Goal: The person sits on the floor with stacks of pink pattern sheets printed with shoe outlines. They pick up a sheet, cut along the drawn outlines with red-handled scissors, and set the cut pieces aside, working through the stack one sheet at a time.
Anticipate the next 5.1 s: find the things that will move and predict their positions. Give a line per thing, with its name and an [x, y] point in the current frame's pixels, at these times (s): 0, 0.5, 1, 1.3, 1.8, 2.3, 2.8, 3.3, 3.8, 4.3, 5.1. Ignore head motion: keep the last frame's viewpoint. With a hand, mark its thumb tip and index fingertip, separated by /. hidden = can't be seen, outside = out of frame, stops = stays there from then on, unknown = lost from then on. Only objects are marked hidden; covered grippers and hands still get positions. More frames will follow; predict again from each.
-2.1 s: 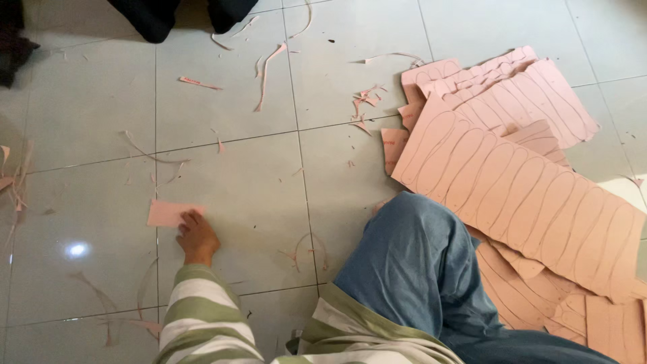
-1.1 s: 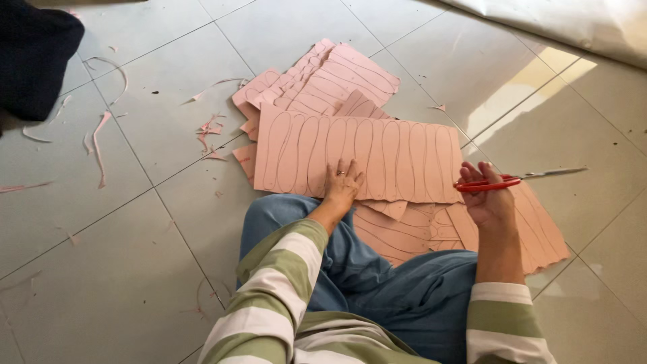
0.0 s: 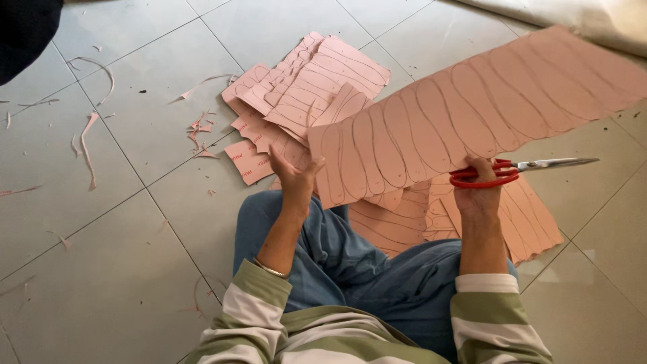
red-handled scissors: [511, 170] [537, 176] [458, 166] [408, 198] [383, 212] [384, 213] [377, 209] [378, 209] [377, 208] [377, 207] [380, 203]
long pink pattern sheet: [475, 111] [458, 114] [339, 118] [300, 107] [341, 118] [341, 116] [344, 115] [344, 114] [337, 110] [344, 113] [346, 117]
left hand: [323, 158]/[277, 139] [344, 186]/[345, 170] [315, 170]/[310, 154] [292, 158]/[282, 144] [310, 161]/[307, 151] [303, 155]/[302, 146] [335, 178]/[331, 164] [336, 176]/[335, 162] [337, 176]/[335, 161] [342, 181]/[340, 166] [335, 177]/[336, 167]
right hand: [470, 153]/[483, 158] [499, 162]/[506, 160] [440, 170]/[442, 178] [406, 214]/[400, 208] [387, 228]/[377, 225] [385, 225]/[380, 227] [377, 214]/[372, 226] [382, 213]/[375, 227] [385, 213]/[380, 231] [385, 210]/[380, 230] [393, 205]/[385, 231]

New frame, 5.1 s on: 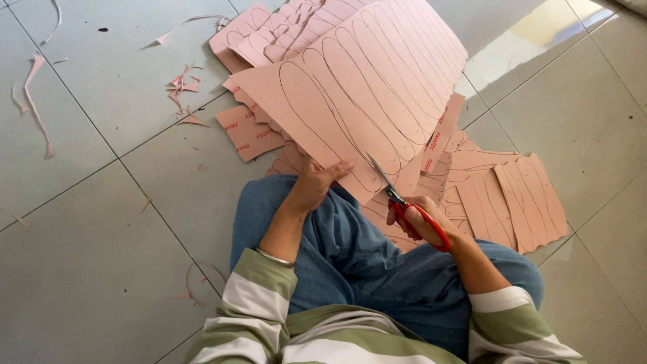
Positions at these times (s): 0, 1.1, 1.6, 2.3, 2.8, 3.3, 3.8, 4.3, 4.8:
red-handled scissors: [395, 196] [394, 204] [397, 209] [404, 211] [405, 214] [406, 213] [413, 221] [405, 207] [415, 204]
long pink pattern sheet: [364, 91] [366, 99] [371, 97] [378, 99] [378, 101] [379, 107] [384, 107] [378, 101] [382, 98]
left hand: [348, 164]/[349, 151] [354, 176]/[354, 159] [357, 175]/[358, 165] [356, 165]/[355, 152] [341, 155]/[340, 142] [338, 153]/[335, 140] [342, 158]/[338, 141] [332, 147]/[330, 134] [343, 154]/[342, 138]
right hand: [413, 205]/[396, 223] [408, 207]/[391, 228] [406, 204]/[386, 226] [396, 196]/[385, 225] [398, 192]/[377, 220] [378, 225]/[378, 222] [382, 216]/[382, 226] [407, 218]/[395, 226] [439, 201]/[415, 229]

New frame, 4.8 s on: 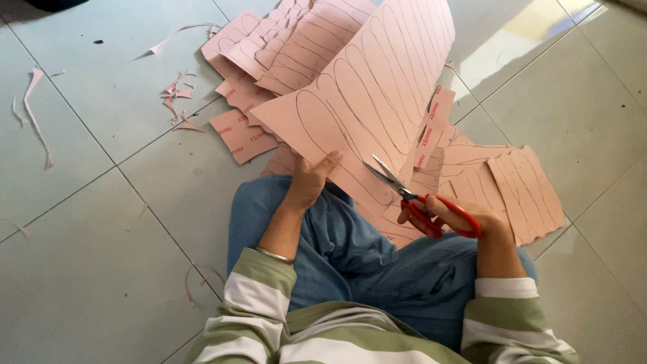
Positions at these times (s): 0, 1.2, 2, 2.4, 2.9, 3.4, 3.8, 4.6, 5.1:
red-handled scissors: [409, 197] [427, 211] [429, 227] [427, 229] [426, 231] [423, 233] [418, 234] [373, 158] [367, 152]
long pink pattern sheet: [372, 96] [381, 109] [380, 109] [382, 108] [383, 108] [389, 109] [388, 107] [391, 112] [392, 112]
left hand: [338, 152]/[336, 137] [344, 160]/[343, 148] [350, 170]/[350, 156] [354, 169]/[354, 157] [355, 168]/[356, 159] [348, 156]/[346, 145] [349, 159]/[348, 148] [355, 166]/[356, 158] [357, 168]/[358, 160]
right hand: [432, 193]/[411, 223] [403, 206]/[401, 205] [400, 206]/[397, 190] [394, 210]/[386, 205] [390, 209]/[383, 206] [388, 208]/[382, 206] [385, 207]/[379, 206] [377, 193]/[373, 196] [377, 188]/[372, 193]

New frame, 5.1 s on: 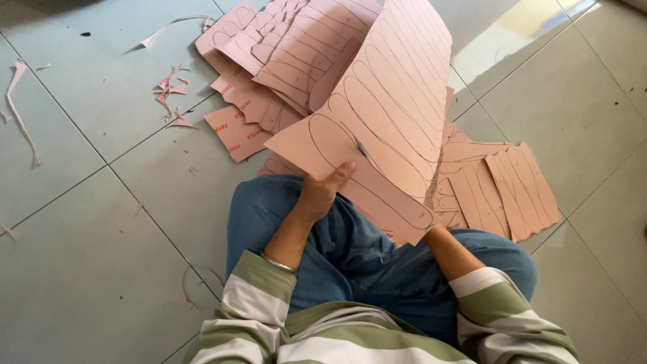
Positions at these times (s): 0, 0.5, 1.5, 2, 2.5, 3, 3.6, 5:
red-handled scissors: [362, 150] [354, 138] [463, 203] [392, 182] [373, 179] [373, 180] [373, 180] [378, 178]
long pink pattern sheet: [386, 109] [385, 108] [369, 93] [395, 109] [409, 108] [411, 110] [408, 108] [405, 100]
left hand: [351, 166]/[352, 158] [340, 154]/[342, 144] [318, 134]/[310, 118] [331, 146]/[325, 129] [337, 150]/[333, 135] [339, 155]/[334, 137] stops
right hand: [371, 186]/[367, 190] [369, 188]/[365, 195] [484, 208]/[446, 219] [405, 172]/[387, 207] [385, 176]/[371, 204] [386, 173]/[369, 204] [386, 177]/[372, 205] [382, 178]/[381, 205]

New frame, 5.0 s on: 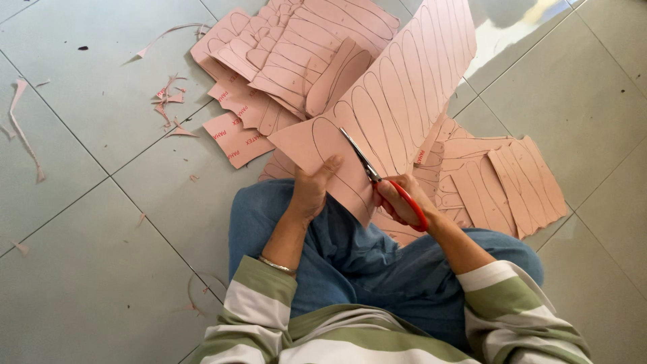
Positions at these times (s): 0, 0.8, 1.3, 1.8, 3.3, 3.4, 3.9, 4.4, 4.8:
red-handled scissors: [376, 179] [377, 176] [376, 175] [375, 174] [374, 173] [376, 173] [376, 172] [381, 156] [442, 138]
long pink pattern sheet: [399, 101] [417, 98] [421, 97] [431, 108] [431, 111] [434, 109] [437, 108] [412, 112] [412, 112]
pink strip with one shoe outline: hidden hidden hidden hidden hidden hidden hidden [338, 232] [343, 132]
left hand: [338, 159]/[335, 142] [340, 162]/[340, 149] [343, 163]/[342, 147] [347, 172]/[347, 158] [340, 172]/[342, 156] [341, 174]/[342, 159] [340, 175]/[339, 160] [345, 193]/[359, 170] [353, 177]/[359, 160]
right hand: [380, 179]/[381, 206] [385, 171]/[385, 202] [379, 175]/[385, 200] [384, 175]/[383, 200] [378, 172]/[381, 197] [380, 173]/[379, 196] [383, 168]/[387, 198] [374, 177]/[377, 174] [413, 141]/[406, 145]

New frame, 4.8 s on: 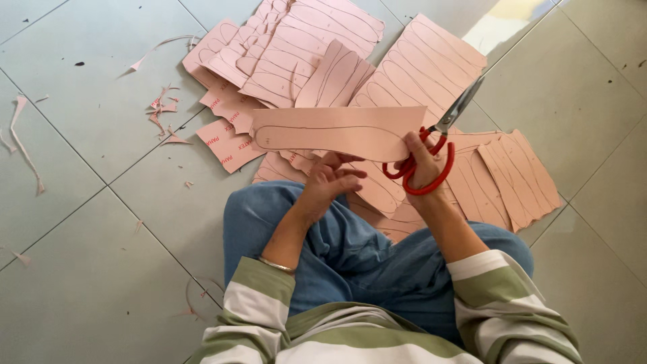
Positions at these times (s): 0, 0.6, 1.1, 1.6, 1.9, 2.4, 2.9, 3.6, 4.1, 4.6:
red-handled scissors: [439, 131] [362, 170] [359, 171] [356, 172] [354, 173] [362, 171] [369, 171] [370, 176] stops
pink strip with one shoe outline: [339, 131] [276, 132] [286, 131] [281, 136] [282, 142] [280, 135] [282, 128] [285, 122] [292, 123] [299, 122]
left hand: [352, 175]/[356, 158] [321, 140]/[320, 136] [331, 143]/[331, 140] [331, 144]/[330, 142] [331, 146]/[330, 144] [328, 145]/[328, 142] [327, 145]/[330, 144] [327, 146]/[330, 146] [334, 151]/[336, 155] [339, 156]/[341, 158]
right hand: [409, 136]/[403, 140] [360, 176]/[351, 177] [357, 179]/[348, 179] [354, 182]/[345, 186] [350, 180]/[346, 187] [363, 175]/[364, 190] [372, 173]/[374, 194] [371, 177]/[375, 200] stops

